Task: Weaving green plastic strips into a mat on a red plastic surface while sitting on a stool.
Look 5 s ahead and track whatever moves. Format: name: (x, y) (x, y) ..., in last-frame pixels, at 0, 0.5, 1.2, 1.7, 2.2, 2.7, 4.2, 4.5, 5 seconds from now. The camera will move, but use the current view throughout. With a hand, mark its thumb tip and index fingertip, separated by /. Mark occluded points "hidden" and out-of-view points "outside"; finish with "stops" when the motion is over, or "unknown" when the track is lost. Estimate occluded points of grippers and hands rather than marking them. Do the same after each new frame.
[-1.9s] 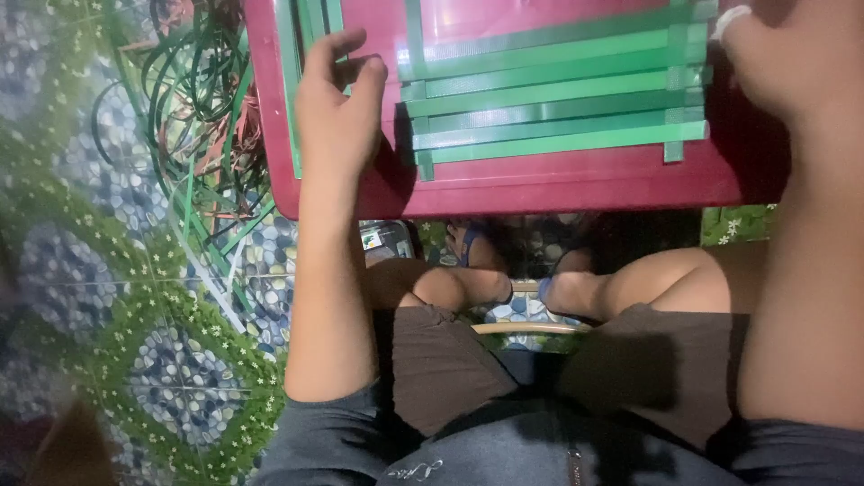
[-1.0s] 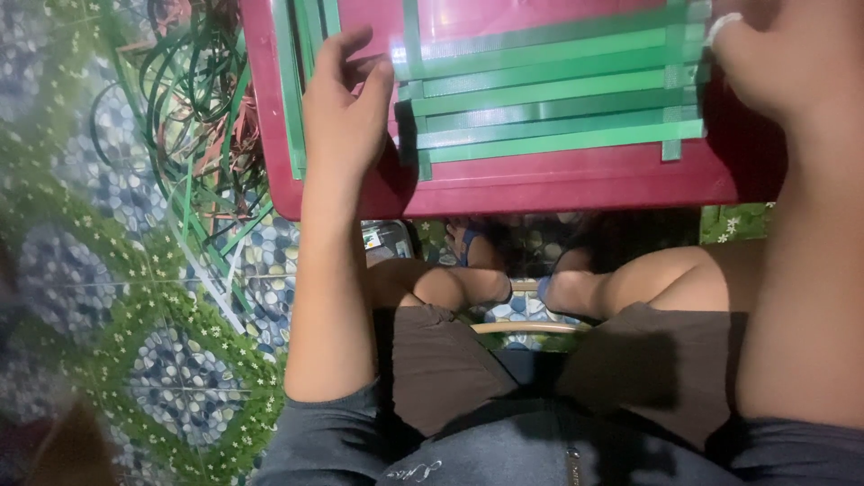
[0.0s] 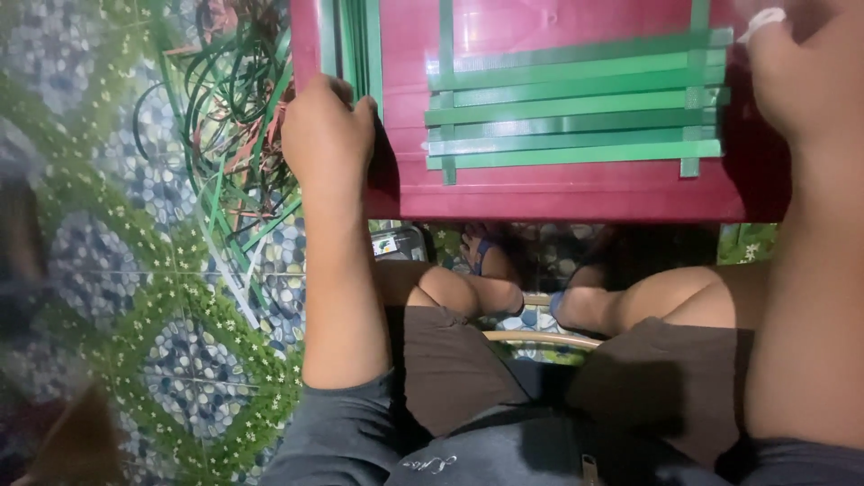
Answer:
green plastic strip: hidden hidden hidden (510, 52) (613, 73) (664, 111) (621, 116) (604, 107) (611, 112)
left hand: (363, 104)/(348, 100) (349, 99)/(348, 110) (355, 98)/(330, 90) (484, 98)/(493, 104) (511, 138)/(509, 106) (514, 145)/(509, 133) (553, 150)/(543, 140) (537, 146)/(524, 134) (548, 143)/(538, 130)
right hand: (766, 23)/(757, 31) (761, 12)/(749, 26) (760, 20)/(745, 31) (628, 100)/(618, 34) (663, 45)/(670, 52) (605, 137)/(616, 114) (595, 119)/(606, 107) (616, 109)/(619, 103) (613, 108)/(598, 96)

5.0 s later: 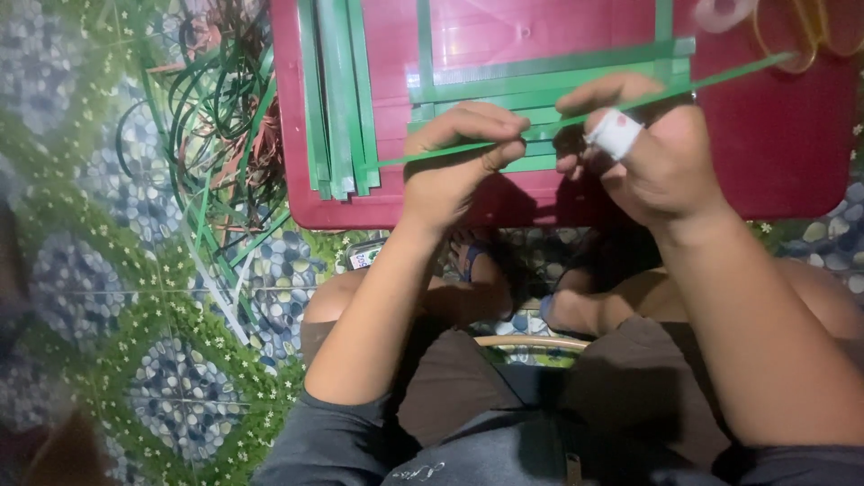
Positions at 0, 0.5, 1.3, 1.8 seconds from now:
green plastic strip: (581, 119) (571, 108) (533, 163) (527, 170)
left hand: (523, 150)/(512, 137) (507, 127)/(508, 117) (518, 167)/(507, 157) (500, 172)/(492, 157)
right hand: (582, 115)/(569, 104) (582, 105)/(583, 103) (543, 186)/(550, 170) (549, 201)/(554, 175)

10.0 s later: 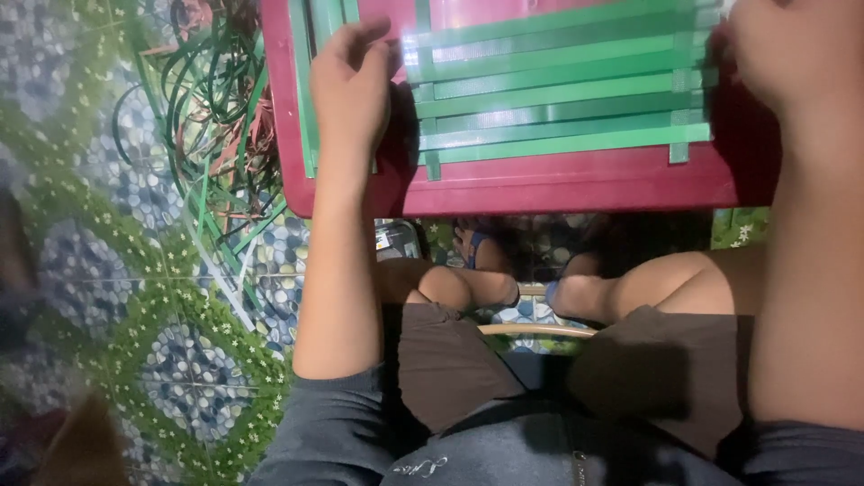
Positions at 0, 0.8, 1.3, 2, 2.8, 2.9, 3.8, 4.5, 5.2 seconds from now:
green plastic strip: hidden hidden hidden (709, 28) (718, 89) (721, 104) (691, 86) (654, 109) (645, 111)
left hand: (377, 52)/(387, 22) (356, 88)/(331, 88) (353, 52)/(351, 53) (505, 105)/(507, 93) (543, 125)/(548, 98) (549, 130)/(553, 105) (546, 145)/(541, 128) (533, 149)/(534, 131) (539, 144)/(537, 132)
right hand: (829, 35)/(808, 52) (737, 7)/(724, 16) outside (641, 59)/(640, 41) (580, 100)/(589, 100) (583, 112)/(587, 103) (587, 111)/(582, 109) (571, 121)/(574, 120) (581, 116)/(581, 115)

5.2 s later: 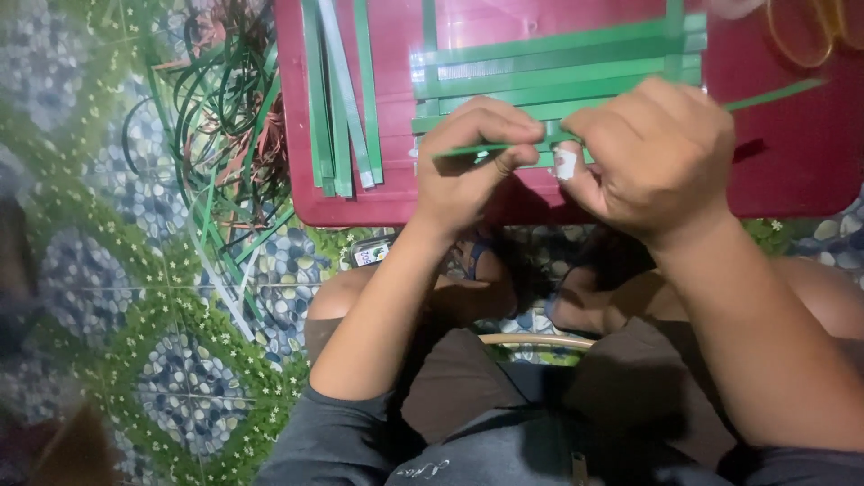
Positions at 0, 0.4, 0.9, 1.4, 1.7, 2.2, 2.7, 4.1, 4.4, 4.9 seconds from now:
green plastic strip: (632, 126) (628, 129) (609, 135) (612, 125) (615, 130) (576, 139) (578, 130) (568, 130) (530, 146) (512, 146)
left hand: (535, 155)/(533, 144) (538, 161)/(532, 147) (540, 157)/(538, 141) (541, 157)/(533, 142) (544, 155)/(549, 138) (531, 156)/(535, 144) (522, 145)/(530, 137) (516, 154)/(523, 140) (532, 155)/(545, 143) (520, 148)/(528, 144)
right hand: (574, 129)/(574, 129) (574, 128)/(583, 136) (576, 131)/(591, 140) (589, 111)/(593, 122) (564, 132)/(573, 137) (566, 135)/(578, 139) (570, 124)/(582, 126) (594, 115)/(601, 124) (572, 132)/(576, 140) (570, 131)/(576, 137)

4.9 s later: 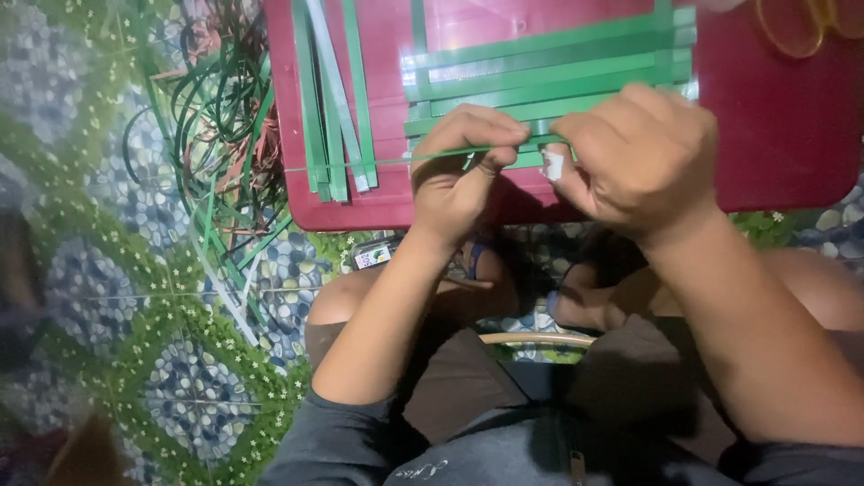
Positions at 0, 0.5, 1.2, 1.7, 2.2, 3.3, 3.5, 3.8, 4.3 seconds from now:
green plastic strip: (504, 147) (518, 140) (502, 146) (450, 127) (490, 67) (521, 7) (525, 9) (484, 9) (513, 12)
left hand: (511, 149)/(519, 145) (509, 148)/(518, 144) (524, 155)/(527, 139) (477, 130)/(476, 119) (403, 89)/(412, 87) (363, 26)/(362, 19) (374, 32)/(369, 26) (357, 28)/(356, 27) (358, 32)/(352, 30)
right hand: (561, 131)/(568, 136) (566, 124)/(575, 130) (572, 127)/(573, 125) (600, 95)/(605, 85) (685, 33)/(680, 41) (729, 8)/(741, 9) (728, 6)/(736, 9) (740, 10)/(741, 14) (749, 8)/(737, 19)

